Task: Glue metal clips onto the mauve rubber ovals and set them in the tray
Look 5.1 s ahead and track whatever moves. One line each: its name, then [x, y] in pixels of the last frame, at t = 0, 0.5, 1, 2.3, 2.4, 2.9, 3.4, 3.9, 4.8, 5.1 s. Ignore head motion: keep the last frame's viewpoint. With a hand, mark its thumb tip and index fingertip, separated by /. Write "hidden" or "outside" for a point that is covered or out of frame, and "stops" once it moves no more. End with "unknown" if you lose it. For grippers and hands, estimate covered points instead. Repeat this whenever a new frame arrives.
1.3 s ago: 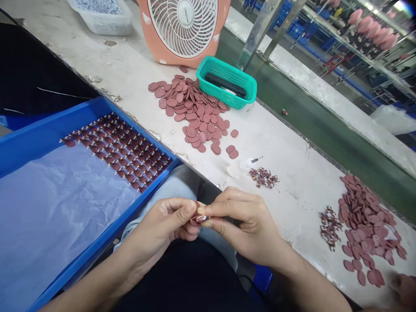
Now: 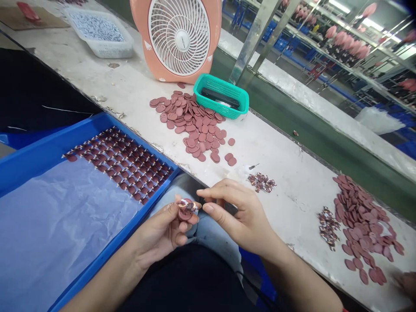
mauve rubber oval with metal clip: [187, 209] [180, 207] [158, 180] [72, 162] [72, 162] [76, 161] [80, 160] stops
clear plastic glue bottle: [238, 174] [238, 174] [238, 174] [238, 174] [238, 174] [238, 174] [241, 178] [227, 196] [257, 242] [255, 239]
mauve rubber oval: hidden hidden hidden hidden hidden hidden [186, 145] [201, 203] [186, 214] [190, 215]
left hand: [188, 202]/[191, 209] [177, 192]/[188, 207] [159, 187]/[156, 195] [77, 164]/[71, 161] [78, 164]/[71, 160] [113, 151]/[107, 143] [192, 142]/[194, 139] [206, 210]/[206, 195] [182, 219]/[188, 200] [188, 221]/[193, 203]
right hand: [205, 207]/[197, 196] [185, 211]/[177, 201] [163, 191]/[154, 183] [191, 192]/[183, 188] [191, 192]/[184, 188] [235, 184]/[258, 170] [235, 177]/[239, 170] [210, 199]/[215, 189] [270, 265]/[251, 222] [261, 253]/[247, 219]

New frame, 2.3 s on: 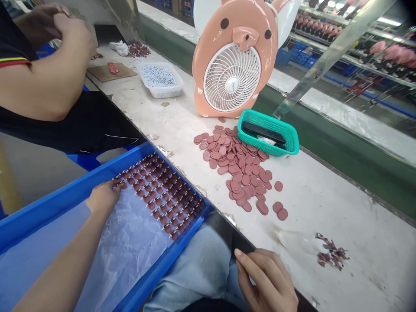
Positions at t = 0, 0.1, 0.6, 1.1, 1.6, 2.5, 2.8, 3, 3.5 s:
clear plastic glue bottle: [296, 241] [296, 241] [296, 241] [308, 249] [306, 290] outside outside outside outside
mauve rubber oval: hidden hidden hidden [234, 191] [275, 303] outside outside outside outside
left hand: [124, 187]/[120, 183] [125, 187]/[120, 182] [161, 188]/[155, 178] [242, 189]/[243, 184] outside/[281, 292] outside/[258, 295] outside/[267, 305] outside/[270, 306] outside/[265, 299]
right hand: [244, 259]/[238, 256] [244, 259]/[238, 255] [303, 258]/[345, 253] [302, 247]/[302, 233] [287, 299]/[279, 266] unknown

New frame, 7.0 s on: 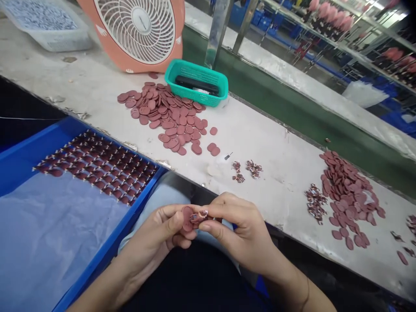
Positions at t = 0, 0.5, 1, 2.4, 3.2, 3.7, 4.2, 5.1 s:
mauve rubber oval: [188, 218] [190, 216] [189, 219] [184, 201] [166, 221] [172, 215] [170, 215] [101, 194]
small metal clip: [200, 217] [196, 220] [193, 227] [187, 203] [172, 234] [175, 213] [174, 215] [111, 195]
left hand: [186, 212]/[198, 219] [189, 212]/[198, 221] [190, 218]/[197, 217] [186, 199]/[185, 206] [160, 224]/[175, 207] [168, 208]/[176, 214] [163, 209]/[176, 216] [106, 191]/[109, 197]
right hand: [201, 227]/[193, 216] [200, 226]/[190, 217] [196, 233]/[194, 238] [189, 205]/[183, 209] [201, 235]/[193, 212] [183, 223]/[176, 203] [178, 221]/[166, 210] [118, 206]/[106, 197]

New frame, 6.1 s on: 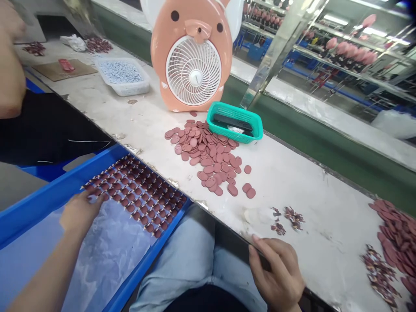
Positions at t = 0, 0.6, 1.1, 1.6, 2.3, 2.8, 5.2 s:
clear plastic glue bottle: [260, 217] [271, 229] [268, 255] [288, 267] outside outside [286, 186]
mauve rubber oval: [218, 191] [212, 197] [247, 271] [231, 261] [236, 272] [240, 276] hidden
right hand: [256, 245]/[255, 239] [261, 230]/[267, 217] [255, 266]/[246, 242] [283, 274]/[287, 246] outside/[315, 305] outside/[307, 301] [298, 153]/[298, 147]

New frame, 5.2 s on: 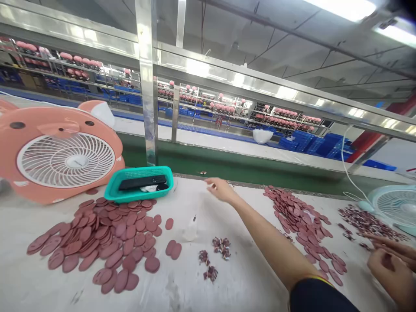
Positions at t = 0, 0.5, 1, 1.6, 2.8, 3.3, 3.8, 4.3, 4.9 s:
small metal clip: [203, 172] [215, 168] [209, 280] outside outside outside outside outside outside
right hand: [203, 190]/[203, 184] [207, 170]/[209, 168] [217, 269]/[208, 264] outside outside outside outside outside outside

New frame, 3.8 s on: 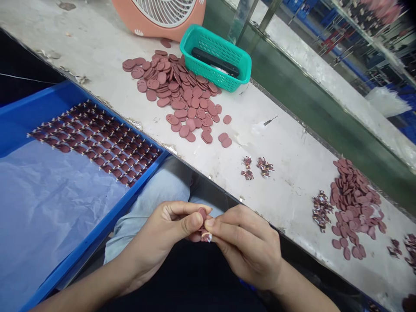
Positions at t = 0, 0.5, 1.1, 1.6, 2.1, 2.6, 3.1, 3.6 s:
clear plastic glue bottle: [257, 129] [257, 129] [257, 129] [257, 129] [257, 129] [257, 129] [252, 134] [233, 179]
mauve rubber oval: [202, 216] [191, 211] [190, 190] [132, 176] [59, 157] [55, 150] [51, 149] [51, 149]
small metal clip: [206, 236] [196, 221] [188, 203] [121, 179] [53, 157] [51, 149] [49, 145] [49, 145]
mauve rubber oval: hidden hidden [183, 133] [183, 133] [183, 133] [183, 133] [176, 130] [195, 188]
left hand: [209, 215]/[212, 219] [193, 204]/[201, 213] [169, 196]/[178, 185] [126, 177]/[129, 182] [64, 157]/[57, 156] [64, 148]/[52, 146] [185, 164]/[186, 134] [189, 184]/[195, 183]
right hand: [215, 233]/[204, 228] [200, 241]/[205, 199] [198, 206]/[193, 198] [163, 213]/[152, 208] [186, 201]/[177, 195] [210, 192]/[201, 185] [243, 136]/[250, 136] [208, 189]/[217, 180]

